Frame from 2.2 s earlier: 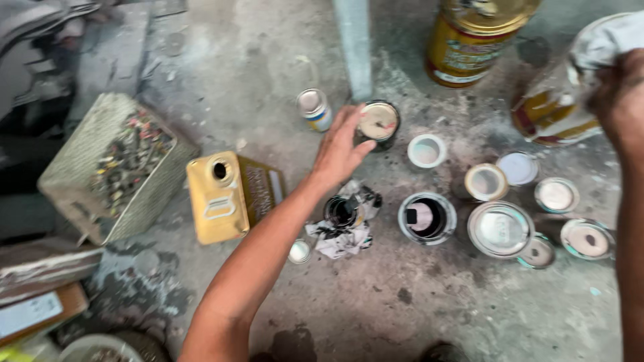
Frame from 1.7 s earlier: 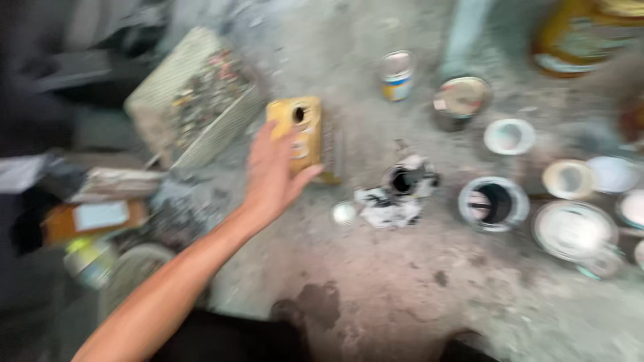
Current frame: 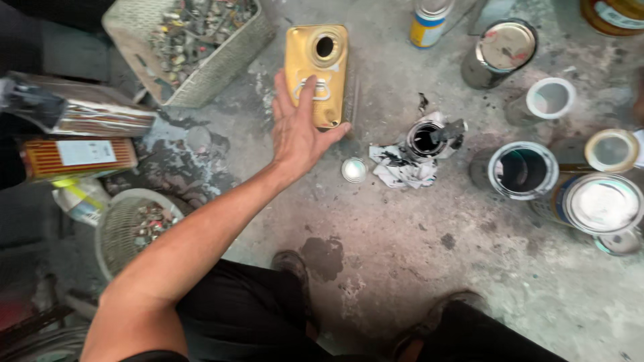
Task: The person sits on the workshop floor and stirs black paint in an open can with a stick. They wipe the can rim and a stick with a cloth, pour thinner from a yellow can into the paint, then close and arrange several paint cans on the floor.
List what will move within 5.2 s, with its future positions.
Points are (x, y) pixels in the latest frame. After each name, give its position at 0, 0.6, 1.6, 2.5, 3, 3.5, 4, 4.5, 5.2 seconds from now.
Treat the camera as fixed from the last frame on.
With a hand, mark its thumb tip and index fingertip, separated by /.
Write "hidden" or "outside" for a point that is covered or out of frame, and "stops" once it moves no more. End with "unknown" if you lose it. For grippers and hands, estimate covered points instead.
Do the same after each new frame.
beige paint can lid with red marks: (507, 45) (507, 45) (507, 45) (507, 45) (507, 45) (507, 45) (516, 47) (497, 57) (515, 55)
left hand: (344, 131)/(310, 78) (334, 133)/(261, 108) (387, 145)/(387, 131) (377, 152)/(380, 136) (400, 114)/(403, 97) (375, 112)/(375, 99) (499, 58)/(510, 26) (470, 74)/(523, 33) (511, 66)/(522, 40)

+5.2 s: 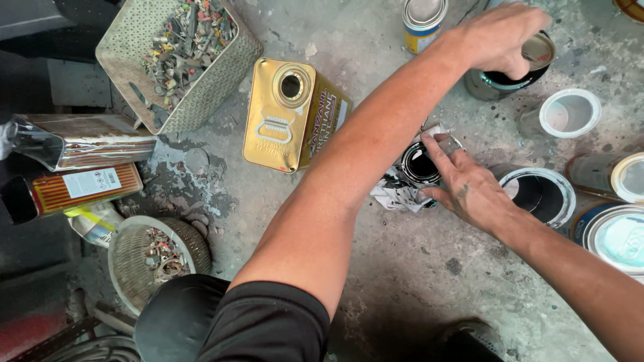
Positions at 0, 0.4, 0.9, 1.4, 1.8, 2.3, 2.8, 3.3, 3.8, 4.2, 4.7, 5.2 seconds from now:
small open can of black paint: (421, 165) (444, 160) (642, 42) (632, 26) outside outside (596, 17) (632, 9) (521, 141) (453, 170) (439, 186) (440, 164)
flat metal stirring stick: (443, 148) (480, 144) outside outside outside (543, 5) outside outside (614, 118) (486, 162) (466, 178) (478, 153)
beige paint can lid with red marks: (533, 50) (534, 42) (538, 30) (529, 14) (496, 28) (478, 42) (480, 33) (508, 21) (547, 29) (531, 51) (523, 54) (517, 65)
left hand: (527, 66)/(541, 33) (534, 67)/(540, 31) (542, 45)/(542, 20) (533, 11)/(532, 10) (488, 19)/(497, 20) (473, 39)/(481, 38) (479, 35)/(487, 34) (513, 23)/(515, 21) (547, 25)/(539, 26) (511, 78)/(519, 75) (507, 78)/(533, 67) (469, 84)/(509, 53)
right hand: (426, 194)/(427, 134) (444, 190)/(456, 124) (617, 94)/outside (589, 70)/outside (596, 44)/(584, 7) (584, 26)/(562, 1) (583, 62)/outside (616, 40)/outside (509, 174)/(590, 79) (448, 200)/(479, 132) (441, 218)/(455, 155) (439, 190)/(460, 129)

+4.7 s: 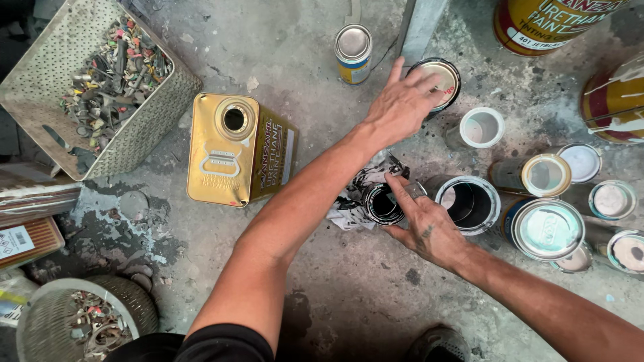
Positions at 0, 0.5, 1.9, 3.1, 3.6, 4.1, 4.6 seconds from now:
yellow rectangular thinner can: (240, 150) (240, 150) (251, 127) (298, 122) (299, 121) stops
small open can of black paint: (385, 203) (383, 182) (373, 184) stops
flat metal stirring stick: (408, 193) (413, 170) (384, 168) (390, 164) (388, 167) (384, 165) (385, 163)
left hand: (426, 104)/(444, 94) (396, 110)/(424, 83) (222, 165)/(275, 158) (276, 163)/(261, 138) (283, 165)/(248, 134) (285, 161)/(238, 132) (284, 162)/(236, 134)
right hand: (391, 233)/(395, 173) (386, 207)/(395, 149) (386, 177)/(385, 167) (399, 158)/(401, 146) (390, 165)/(394, 153) stops

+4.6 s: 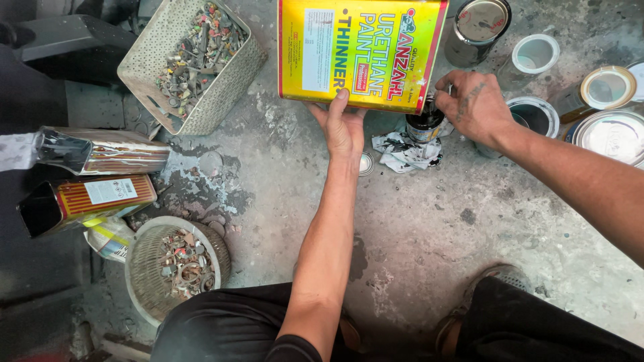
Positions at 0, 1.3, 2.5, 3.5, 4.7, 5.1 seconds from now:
yellow rectangular thinner can: (361, 52) (360, 48) (362, 52) (353, 60) (285, 86) (287, 88)
flat metal stirring stick: (437, 97) (438, 94) (442, 109) (440, 108) (435, 106) (432, 104)
left hand: (346, 94)/(302, 82) (345, 91)/(299, 75) (347, 90)/(302, 74) (341, 98)/(313, 87) (287, 134)/(327, 127) (389, 134)/(392, 131)
right hand: (441, 96)/(442, 87) (441, 97)/(442, 86) (459, 114)/(445, 103) (455, 113)/(447, 104) (443, 105)/(440, 99) (442, 105)/(438, 99)

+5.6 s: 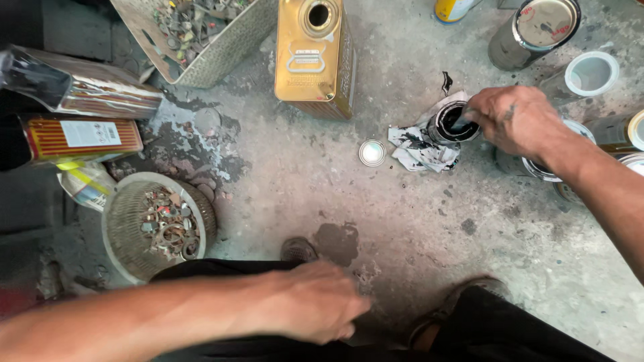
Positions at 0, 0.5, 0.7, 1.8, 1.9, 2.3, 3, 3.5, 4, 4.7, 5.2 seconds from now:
flat metal stirring stick: (464, 120) (467, 109) (468, 118) (463, 117) (465, 112) (462, 108) (462, 111) (476, 103) (466, 105) (501, 81) (500, 71)
small blue and yellow can with silver lid: (455, 9) (455, 9) (455, 9) (455, 9) (455, 9) outside outside outside (457, 3) (427, 48) (430, 50)
left hand: (347, 334)/(350, 309) (339, 299)/(357, 257) (336, 300)/(353, 263) (351, 232)/(362, 222) (399, 159)/(396, 159) outside outside outside (448, 35)/outside (432, 67)/(425, 8) (438, 71)/(425, 8)
right hand: (474, 117)/(473, 113) (481, 106)/(477, 104) (485, 113)/(478, 110) (475, 118)/(472, 113) (483, 114)/(475, 107) (478, 117)/(472, 109) (481, 123)/(466, 111) (473, 124)/(466, 120) (464, 109)/(464, 103) (517, 71)/(519, 70) (514, 47)/(521, 65)

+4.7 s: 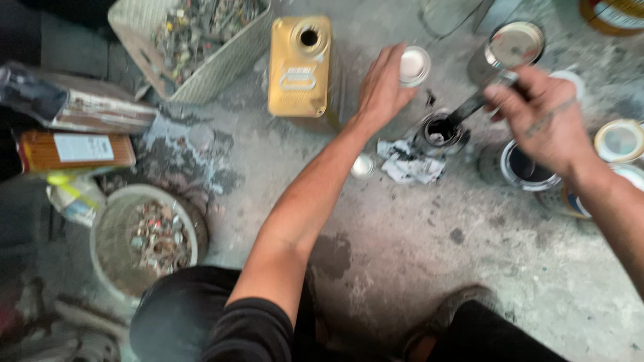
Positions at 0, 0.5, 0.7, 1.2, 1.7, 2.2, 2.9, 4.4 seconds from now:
flat metal stirring stick: (477, 101) (475, 92) (467, 95) (455, 118) stops
small blue and yellow can with silver lid: (409, 70) (414, 69) (405, 76) (385, 135) (312, 178) (313, 179) stops
small round silver lid: (362, 166) (362, 166) (362, 166) (361, 167) (360, 168) (359, 169) (339, 178) (340, 183)
left hand: (415, 88)/(407, 36) (421, 91)/(406, 36) (414, 96)/(397, 44) (376, 159)/(386, 112) (316, 196)/(311, 158) (318, 201)/(312, 157) (322, 197)/(315, 153) (321, 203)/(318, 158)
right hand: (490, 92)/(493, 91) (486, 70)/(494, 86) (472, 81)/(475, 88) (460, 158)/(462, 151) (367, 177)/(355, 159) (359, 176)/(354, 162) (347, 173)/(346, 168) (334, 184)/(343, 182)

